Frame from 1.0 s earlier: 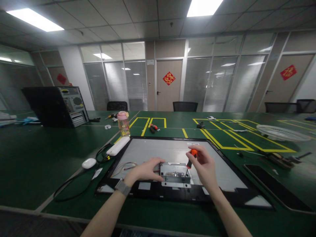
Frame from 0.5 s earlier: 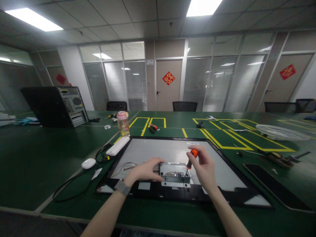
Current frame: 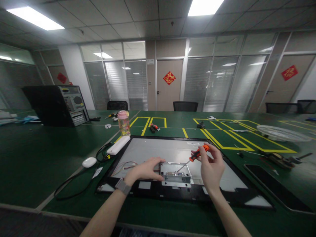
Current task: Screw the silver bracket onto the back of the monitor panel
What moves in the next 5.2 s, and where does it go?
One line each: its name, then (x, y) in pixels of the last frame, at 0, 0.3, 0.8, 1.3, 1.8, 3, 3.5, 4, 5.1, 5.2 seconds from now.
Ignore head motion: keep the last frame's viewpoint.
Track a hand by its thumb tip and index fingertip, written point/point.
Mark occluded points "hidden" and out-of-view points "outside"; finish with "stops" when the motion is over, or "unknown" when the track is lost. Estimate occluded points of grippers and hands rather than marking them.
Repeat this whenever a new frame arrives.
orange and black screwdriver: (194, 157) (182, 161) (181, 161) (170, 162) (172, 160) (173, 161) (175, 163) (174, 160) (175, 162) (175, 163)
right hand: (201, 147)/(203, 145) (188, 150)/(190, 148) (185, 151)/(188, 150) (173, 155)/(166, 148) (177, 151)/(172, 145) (177, 153)/(173, 146) (179, 152)/(175, 148) (180, 151)/(174, 145) (182, 150)/(175, 149) (181, 152)/(176, 152)

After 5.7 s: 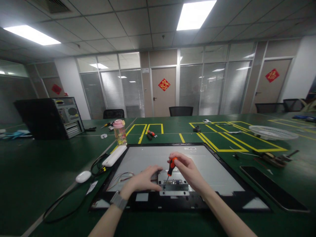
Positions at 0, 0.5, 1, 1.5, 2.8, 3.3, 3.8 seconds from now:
right hand: (175, 160)/(170, 159) (173, 160)/(170, 155) (173, 161)/(170, 156) (175, 159)/(169, 152) (175, 161)/(172, 162) (176, 161)/(172, 162) (176, 157)/(170, 153)

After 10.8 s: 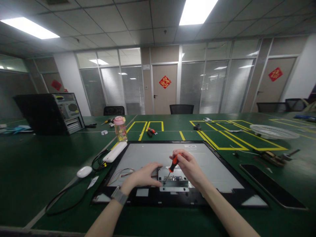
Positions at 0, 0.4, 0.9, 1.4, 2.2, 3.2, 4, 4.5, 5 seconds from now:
right hand: (178, 154)/(175, 154) (177, 157)/(173, 153) (177, 155)/(172, 147) (176, 155)/(172, 149) (177, 155)/(173, 152) (178, 153)/(171, 147) (176, 156)/(171, 149) (175, 156)/(170, 149) (175, 156)/(170, 151)

